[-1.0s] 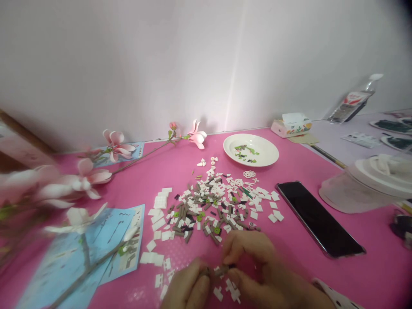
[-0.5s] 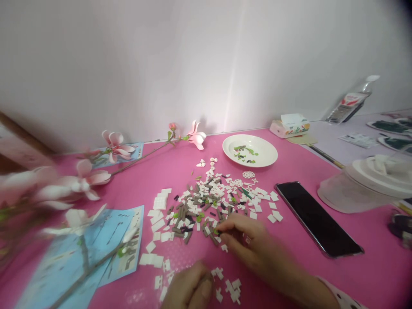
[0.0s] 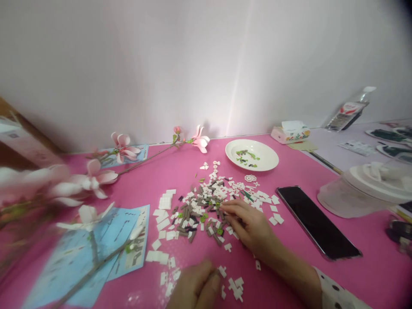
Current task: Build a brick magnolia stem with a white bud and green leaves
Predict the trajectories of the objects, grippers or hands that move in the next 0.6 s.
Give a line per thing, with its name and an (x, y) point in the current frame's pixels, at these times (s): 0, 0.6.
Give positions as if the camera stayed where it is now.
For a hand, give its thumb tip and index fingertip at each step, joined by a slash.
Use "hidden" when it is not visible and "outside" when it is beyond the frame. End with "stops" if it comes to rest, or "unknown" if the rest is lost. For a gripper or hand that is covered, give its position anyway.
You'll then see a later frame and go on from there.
right hand: (229, 214)/(220, 210) (218, 215)/(216, 223)

